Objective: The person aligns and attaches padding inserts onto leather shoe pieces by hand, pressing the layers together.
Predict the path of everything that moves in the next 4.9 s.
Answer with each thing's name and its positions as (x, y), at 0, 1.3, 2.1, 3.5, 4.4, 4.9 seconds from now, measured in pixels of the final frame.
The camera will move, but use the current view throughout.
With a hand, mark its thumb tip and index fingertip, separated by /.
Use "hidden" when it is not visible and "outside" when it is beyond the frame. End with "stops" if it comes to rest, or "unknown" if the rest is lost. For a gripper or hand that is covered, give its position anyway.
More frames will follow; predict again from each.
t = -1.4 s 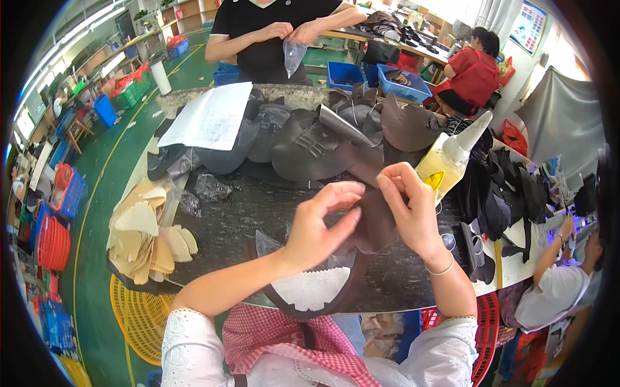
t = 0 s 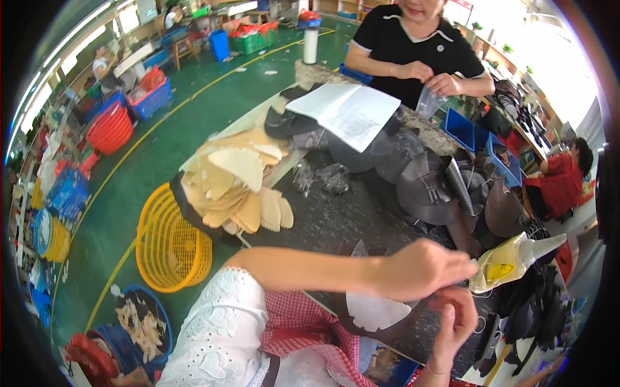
brown shoe lining piece: (448, 293) (430, 275) (435, 273) (331, 350) (361, 298) (360, 301)
left hand: (448, 279)/(469, 263) (417, 262)/(432, 225) (446, 255)/(453, 247) (317, 289)/(347, 334) (340, 290)/(368, 270) (348, 286)/(370, 266)
right hand: (444, 300)/(449, 294) (423, 282)/(419, 287) (421, 285)/(426, 295) (376, 357)/(337, 336) (409, 307)/(413, 293) (400, 307)/(405, 295)

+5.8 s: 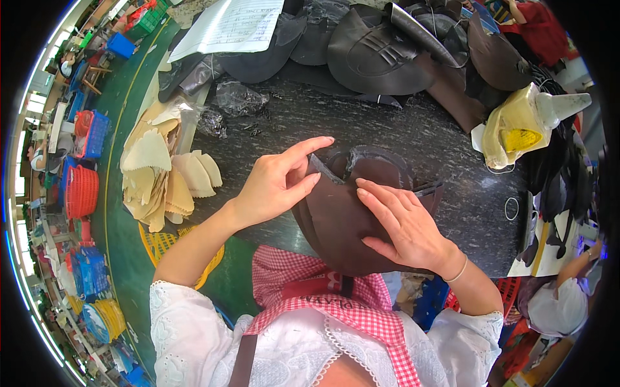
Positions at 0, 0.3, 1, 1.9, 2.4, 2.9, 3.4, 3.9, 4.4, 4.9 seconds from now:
brown shoe lining piece: (354, 218) (352, 221) (376, 209) (358, 224) (369, 216) hidden hidden hidden hidden hidden
black leather shoe upper: (376, 56) (376, 56) (376, 56) (376, 56) (483, 58) (371, 216) (371, 206) (376, 200) stops
white serrated padding insert: (148, 151) (148, 151) (148, 151) (148, 151) (148, 151) (148, 151) (177, 197) (236, 268) (309, 252) (274, 307)
left hand: (314, 179)/(330, 138) (298, 179)/(335, 159) (321, 248)/(359, 208) (316, 259)/(350, 243) (345, 89)/(340, 42) (357, 245)/(381, 229) (130, 184)/(138, 178) (229, 229)/(238, 262) (341, 327)/(324, 305) (208, 293)/(227, 298)
right hand: (370, 242)/(363, 189) (373, 247)/(364, 203) (363, 271)/(366, 263) (372, 243)/(368, 200) (509, 84)/(504, 79) (403, 268)/(410, 231) (389, 255)/(388, 230) (329, 292)/(329, 290) (327, 320)/(340, 318) (375, 285)/(384, 286)

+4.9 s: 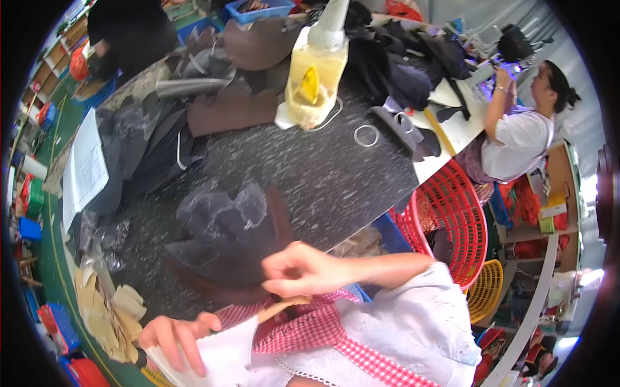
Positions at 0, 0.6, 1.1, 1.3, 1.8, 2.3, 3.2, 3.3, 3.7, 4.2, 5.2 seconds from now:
brown shoe lining piece: hidden hidden hidden hidden hidden (242, 105) (237, 180) (265, 223) (267, 221) (258, 220) (251, 185)
black leather shoe upper: (223, 237) (223, 237) (223, 237) (212, 233) (214, 224) stops
white serrated padding insert: (221, 353) (253, 248) (259, 242) (260, 251) stops
bundle of film-backed brown pieces: (199, 92) (199, 92) (199, 92) (199, 92) (201, 66) (225, 106) (218, 94) stops
left hand: (153, 357)/(170, 357) (238, 261)/(223, 240) (236, 257)/(228, 239) (182, 252)/(176, 246) (159, 160)/(157, 146) (221, 87)/(230, 79) (231, 218)/(238, 187) (249, 244)/(247, 214) (243, 240)/(240, 232) (235, 226)/(232, 217) (243, 195)/(234, 166)
right hand: (270, 292)/(286, 288) (275, 223)/(282, 216) (273, 267)/(266, 260) (244, 202)/(240, 194) (204, 52)/(209, 52) (229, 74)/(234, 67) (254, 225)/(256, 210) (257, 230)/(259, 221) (258, 243)/(253, 239) (253, 227)/(249, 222) (260, 192)/(278, 204)

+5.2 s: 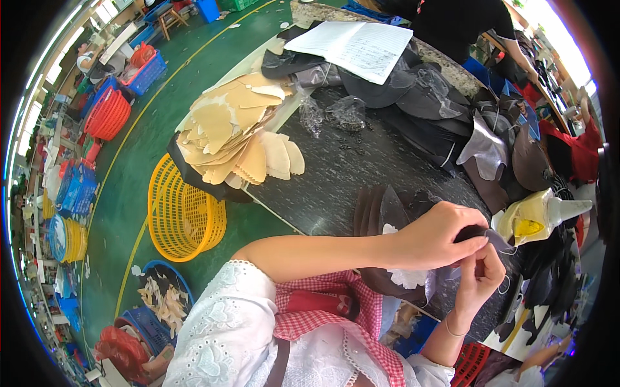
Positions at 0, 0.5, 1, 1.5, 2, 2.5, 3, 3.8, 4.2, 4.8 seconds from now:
brown shoe lining piece: (472, 237) (463, 212) (380, 201) (398, 299) (413, 256) (413, 247) (400, 247) (404, 246) hidden hidden
black leather shoe upper: hidden hidden hidden hidden hidden hidden hidden (294, 58) (397, 217) (415, 245)
left hand: (478, 242)/(486, 221) (467, 203)/(468, 206) (390, 155)/(403, 167) (384, 295)/(408, 254) (390, 251)/(412, 226) (391, 222)/(413, 202) (387, 216)/(402, 190) (263, 65)/(274, 56) (384, 272)/(408, 269) (330, 61)/(330, 45)
right hand: (470, 247)/(468, 264) (478, 224)/(474, 221) (434, 329)/(438, 320) (416, 315)/(384, 280) (446, 264)/(449, 248) (450, 248)/(461, 228) (397, 281)/(400, 250) (396, 296)/(398, 261) (464, 263)/(479, 238) (402, 77)/(403, 78)

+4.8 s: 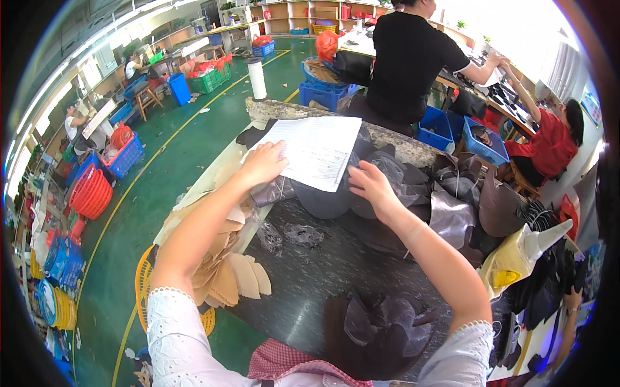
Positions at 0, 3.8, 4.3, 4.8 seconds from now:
right hand: (353, 171)/(356, 167) (363, 218)/(361, 201) (362, 216)/(359, 199) (365, 206)/(364, 201)

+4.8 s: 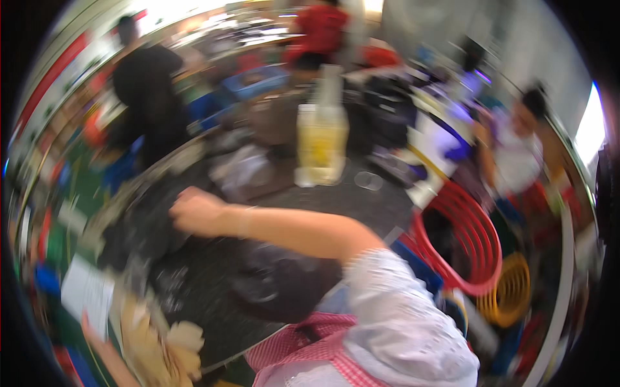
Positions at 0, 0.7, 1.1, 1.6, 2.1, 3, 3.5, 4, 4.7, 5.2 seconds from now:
white paper notebook: hidden (93, 308) (111, 252) (115, 268) (91, 278) hidden hidden hidden hidden hidden
stack of black leather pieces: hidden (112, 246) (93, 216) (108, 244) (110, 249) stops
right hand: (188, 229)/(185, 227) (131, 257)/(121, 249) (106, 216)/(99, 199) (122, 256)/(118, 251) (129, 253)/(115, 251) (139, 332)/(136, 328) (137, 340)/(138, 334) (108, 339)/(119, 343) (172, 346)/(177, 350) (284, 343)/(289, 341)

